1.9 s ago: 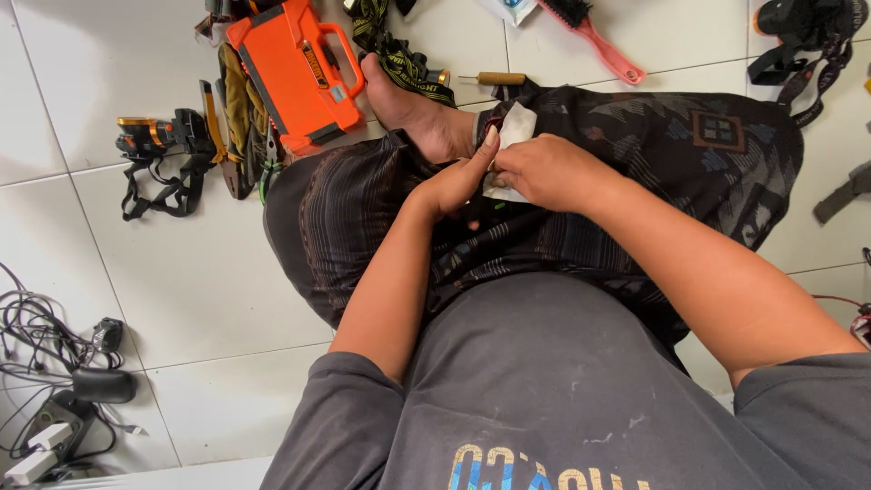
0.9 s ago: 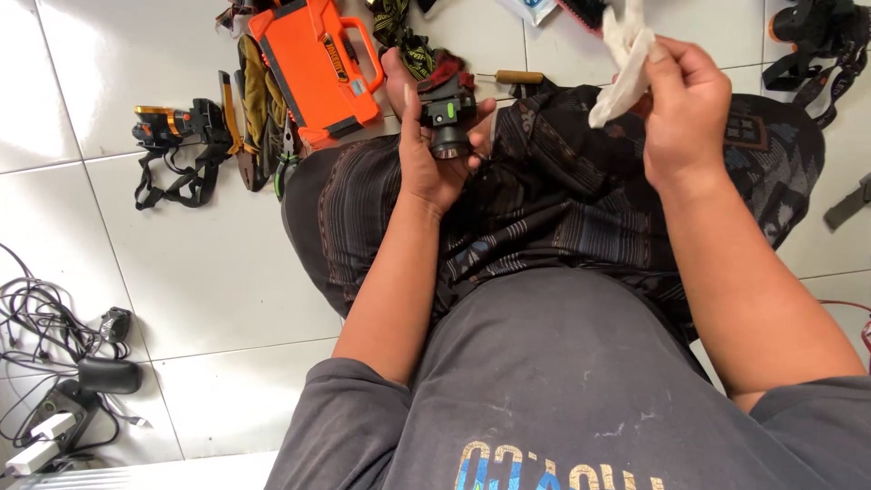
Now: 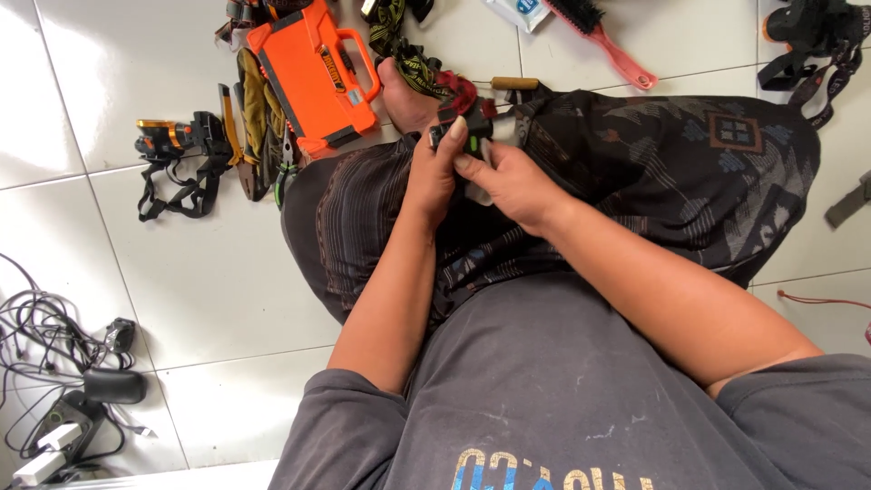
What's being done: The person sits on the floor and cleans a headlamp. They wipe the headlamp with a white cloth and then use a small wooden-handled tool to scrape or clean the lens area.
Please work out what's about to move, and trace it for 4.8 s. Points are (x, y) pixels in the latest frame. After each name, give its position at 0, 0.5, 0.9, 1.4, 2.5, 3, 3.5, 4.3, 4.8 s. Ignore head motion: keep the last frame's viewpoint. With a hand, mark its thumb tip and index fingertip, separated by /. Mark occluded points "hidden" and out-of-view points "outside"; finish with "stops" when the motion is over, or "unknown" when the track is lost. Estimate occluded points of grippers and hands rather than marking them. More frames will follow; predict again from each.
black headlamp with red strap: (465, 132) (479, 128) (487, 128) (476, 138) (473, 150) (476, 151) (486, 154) (448, 134) (465, 131)
white cloth: (479, 177) (500, 152) (512, 141) (517, 107) (503, 138) (504, 141) (513, 150) (501, 135) (515, 140)
left hand: (464, 117)/(461, 107) (485, 117)/(472, 113) (502, 128)/(488, 130) (497, 153)/(497, 145) (470, 132)/(485, 137) (474, 135)/(484, 134) (487, 127)/(498, 145) (406, 125)/(462, 122) (448, 116)/(486, 120)
right hand: (443, 147)/(439, 149) (473, 151)/(481, 152) (487, 156)/(518, 99) (498, 153)/(495, 138) (498, 176)/(499, 144) (490, 169)/(496, 139) (495, 176)/(508, 161) (498, 168)/(494, 164) (487, 177)/(470, 149)

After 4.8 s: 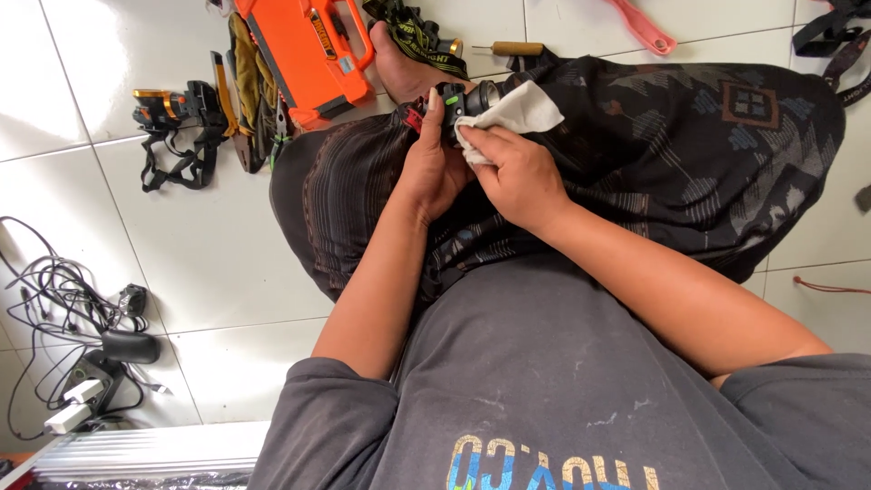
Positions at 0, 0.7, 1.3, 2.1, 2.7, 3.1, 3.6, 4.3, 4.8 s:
black headlamp with red strap: (456, 108) (462, 106) (465, 105) (467, 114) (437, 89) (482, 109) (508, 97) (513, 132) (514, 143)
white cloth: (509, 117) (519, 123) (501, 128) (470, 170) (481, 150) (505, 175) (533, 143) (544, 144) (542, 154)
left hand: (436, 91)/(479, 95) (449, 112)/(485, 117) (455, 103)/(492, 121) (438, 109)/(474, 129) (388, 88)/(461, 87) (447, 112)/(485, 128) (517, 124)/(518, 157) (508, 168)/(499, 126) (512, 165)/(501, 143)
right hand: (479, 157)/(461, 127) (488, 143)/(475, 139) (473, 158)/(461, 123) (471, 163)/(458, 134) (470, 200)/(462, 186) (465, 168)/(492, 140) (512, 132)/(521, 116) (526, 152)/(531, 150) (526, 157)/(537, 165)

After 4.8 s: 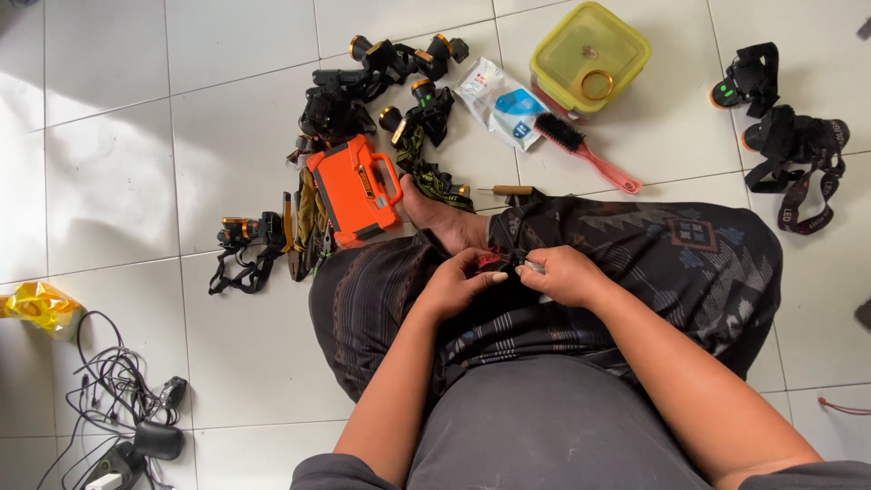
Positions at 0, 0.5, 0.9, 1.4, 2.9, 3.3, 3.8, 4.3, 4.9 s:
black headlamp with red strap: (509, 259) (505, 263) (492, 243) (466, 249) (478, 270) (477, 270) (490, 256) stops
white cloth: (535, 268) (535, 275) (546, 266) (529, 264) (484, 248) (485, 251) (508, 234) (525, 236) (504, 253)
left hand: (506, 276)/(498, 259) (505, 269)/(491, 241) (470, 243)/(471, 221) (450, 237)/(477, 242) (474, 242)/(490, 257) (473, 240)/(485, 247) (516, 270)/(478, 219) (489, 251)/(487, 251) (493, 254)/(493, 254)
right hand: (521, 270)/(533, 277) (519, 285)/(518, 283) (532, 250)/(517, 237) (524, 251)/(523, 239) (485, 252)/(482, 241) (486, 257)/(485, 245) (506, 238)/(509, 229) (527, 222)/(528, 214) (506, 253)/(505, 241)

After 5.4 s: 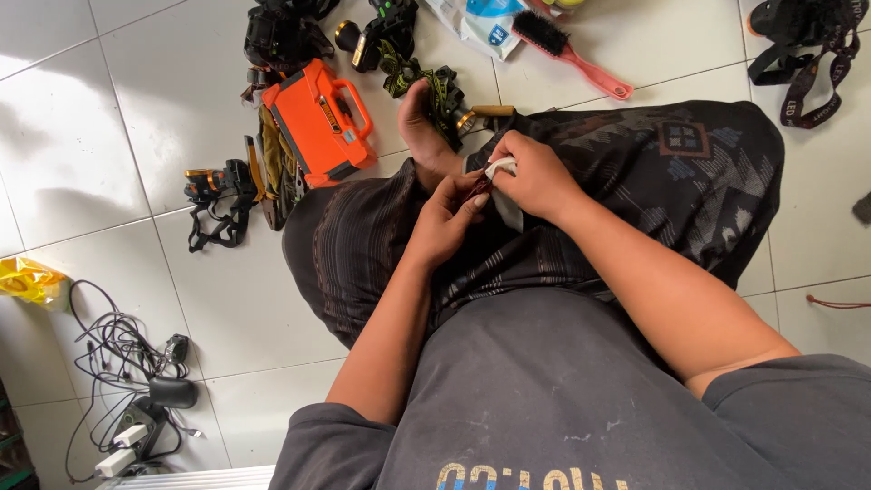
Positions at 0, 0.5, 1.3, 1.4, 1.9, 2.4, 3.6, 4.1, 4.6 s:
black headlamp with red strap: (483, 189) (486, 181) (500, 194) (500, 194) (501, 193) (469, 178) (416, 22) (426, 27) (429, 32)
white cloth: (504, 184) (515, 183) (600, 176) (601, 180) (562, 203) (500, 187) (447, 16) (453, 21) (451, 29)
small wooden-handled pick tool: (491, 110) (491, 110) (491, 110) (491, 110) (491, 110) (491, 110) outside outside (481, 9)
left hand: (487, 193)/(482, 184) (480, 183)/(484, 167) (473, 185)/(492, 177) (473, 188)/(492, 179) (475, 185)/(493, 176) (484, 188)/(474, 165) (434, 21)/(418, 12) (444, 27)/(425, 13) (462, 43)/(427, 17)
right hand: (497, 172)/(496, 162) (524, 177)/(524, 166) (604, 154)/(598, 134) (605, 155)/(597, 135) (561, 184)/(562, 159) (497, 175)/(493, 151) outside (490, 15)/(489, 5) (482, 30)/(487, 15)

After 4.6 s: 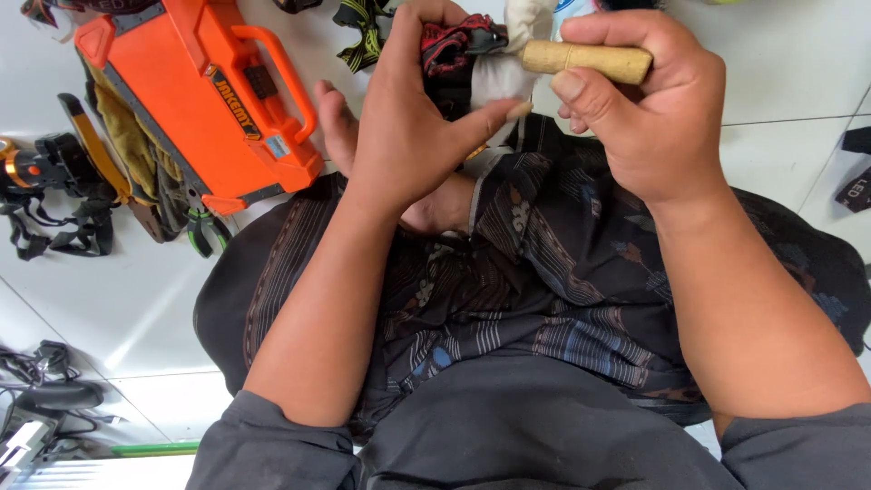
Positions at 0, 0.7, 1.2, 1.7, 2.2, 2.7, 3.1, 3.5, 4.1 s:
black headlamp with red strap: (460, 60) (461, 43) (460, 40) (464, 43) (462, 40) (455, 35) (459, 37) (455, 29) (491, 45)
white cloth: (506, 71) (515, 60) (518, 61) (507, 53) (503, 50) (499, 46) (501, 50) (509, 35) (560, 67)
small wooden-handled pick tool: (582, 60) (597, 47) (588, 47) (581, 51) (587, 48) (585, 46) (578, 49) (650, 16) hidden
left hand: (520, 99)/(463, 31) (524, 86)/(466, 14) (523, 82)/(462, 10) (527, 87)/(468, 15) (524, 83)/(462, 9) (519, 77)/(458, 5) (521, 81)/(464, 7) (518, 77)/outside (533, 102)/(487, 6)
right hand: (560, 70)/(577, 34) (574, 48)/(589, 32) (568, 54)/(578, 31) (560, 62)/(569, 36) (566, 55)/(574, 32) (566, 57)/(573, 30) (557, 61)/(562, 33) outside/(661, 1) (554, 59)/(572, 64)

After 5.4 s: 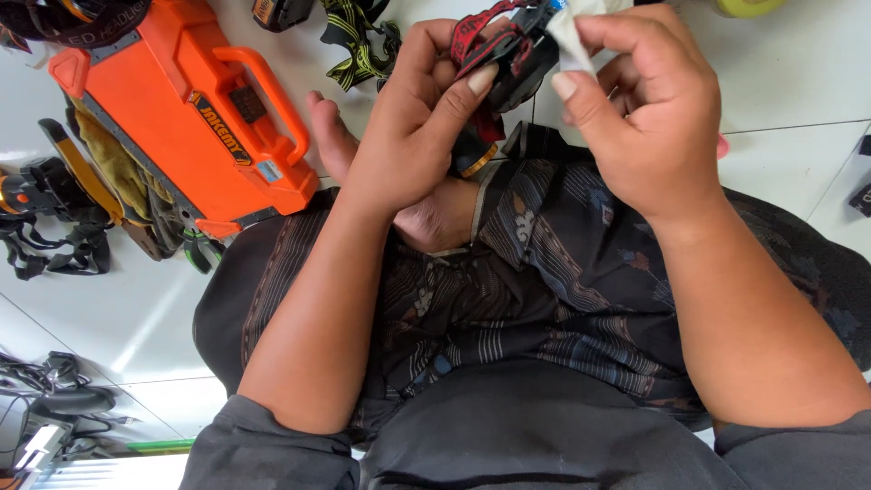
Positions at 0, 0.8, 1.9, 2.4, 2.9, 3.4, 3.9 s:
black headlamp with red strap: (510, 57) (526, 81) (528, 67) (518, 73) (489, 80) (492, 75) (498, 71)
white cloth: (577, 27) (564, 36) (578, 32) (567, 31) (535, 43) (548, 37) (529, 97)
left hand: (486, 77)/(489, 47) (468, 69)/(446, 46) (524, 142)/(493, 52) (467, 79)/(471, 52) (458, 66)/(478, 55) (455, 63)/(472, 45) (465, 69)/(486, 48)
right hand: (566, 69)/(576, 31) (515, 132)/(563, 2) (509, 108)/outside (514, 129)/outside (539, 103)/(547, 32) (540, 96)/(551, 42) (533, 114)/(533, 115)

